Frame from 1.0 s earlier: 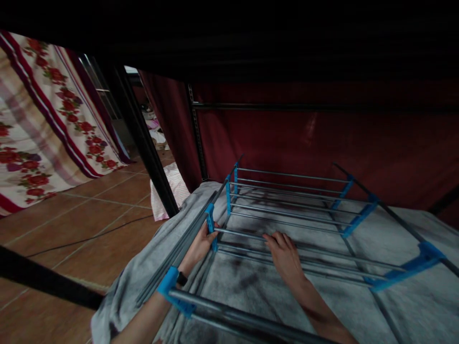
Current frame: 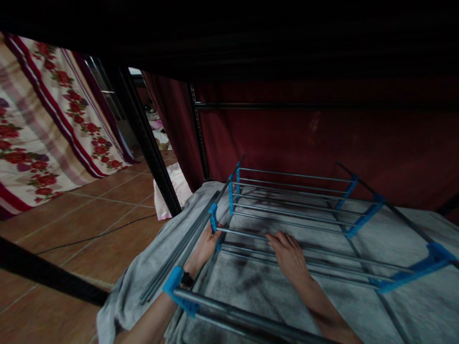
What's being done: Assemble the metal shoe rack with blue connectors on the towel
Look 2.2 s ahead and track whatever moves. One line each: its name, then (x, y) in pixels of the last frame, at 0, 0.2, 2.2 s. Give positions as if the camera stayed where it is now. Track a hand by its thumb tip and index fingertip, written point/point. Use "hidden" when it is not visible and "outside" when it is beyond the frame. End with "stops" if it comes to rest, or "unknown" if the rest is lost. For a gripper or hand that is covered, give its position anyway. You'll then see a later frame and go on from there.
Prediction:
metal shoe rack with blue connectors: (294, 244) (293, 243) (276, 227)
left hand: (220, 230)/(221, 228) (221, 229)/(221, 229) (223, 251)/(221, 240)
right hand: (272, 244)/(266, 237) (272, 244)/(266, 237) (237, 253)/(236, 249)

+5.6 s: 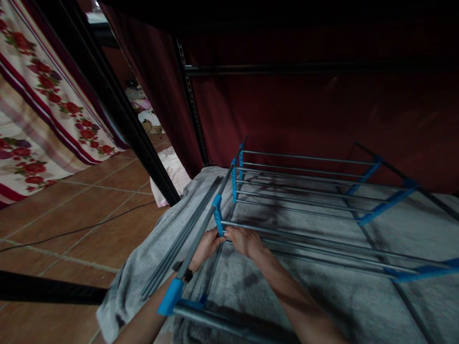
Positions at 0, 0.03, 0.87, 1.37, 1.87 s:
metal shoe rack with blue connectors: (301, 229) (301, 229) (291, 229) (290, 227) (305, 239)
right hand: (226, 234)/(226, 235) (227, 234)/(226, 235) (245, 238)/(245, 233) (248, 236)/(247, 234) (254, 253)/(249, 251)

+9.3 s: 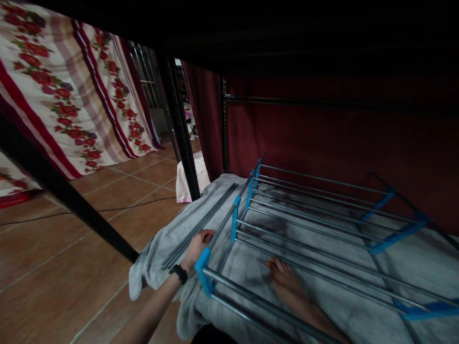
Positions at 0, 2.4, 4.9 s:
gray metal rod: (204, 221) (214, 206) hidden
left hand: (212, 236)/(217, 236) (193, 250)/(190, 253) unknown
right hand: (277, 275)/(264, 268) (309, 310)/(298, 296) outside

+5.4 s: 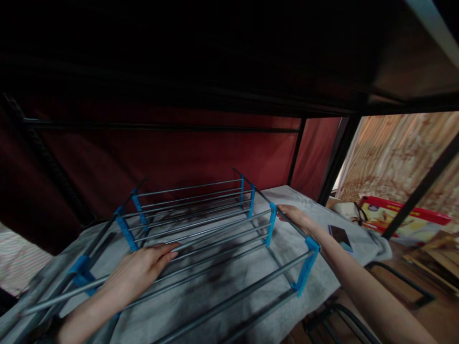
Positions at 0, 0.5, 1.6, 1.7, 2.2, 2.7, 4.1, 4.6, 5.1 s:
metal shoe rack with blue connectors: (201, 253) (203, 249) (203, 250) (203, 250) (204, 248) (208, 259) (213, 248) (212, 252) hidden
gray metal rod: (183, 247) (187, 244) (192, 245) (191, 244) (195, 241) (201, 240) (202, 238) (203, 241) (205, 241)
left hand: (174, 252)/(177, 247) (180, 248)/(181, 245) (179, 252)/(181, 247) (179, 252)/(182, 249) (180, 248)/(184, 244) (181, 249)/(186, 248) (97, 262)/(93, 271) (91, 258)/(95, 268) unknown
right hand: (277, 208)/(275, 212) (273, 210)/(269, 212) (275, 210)/(271, 212) (274, 211)/(271, 213) (274, 211)/(269, 212) (271, 212)/(270, 203) (145, 259)/(139, 252) (120, 274)/(123, 274) (120, 278)/(120, 278)

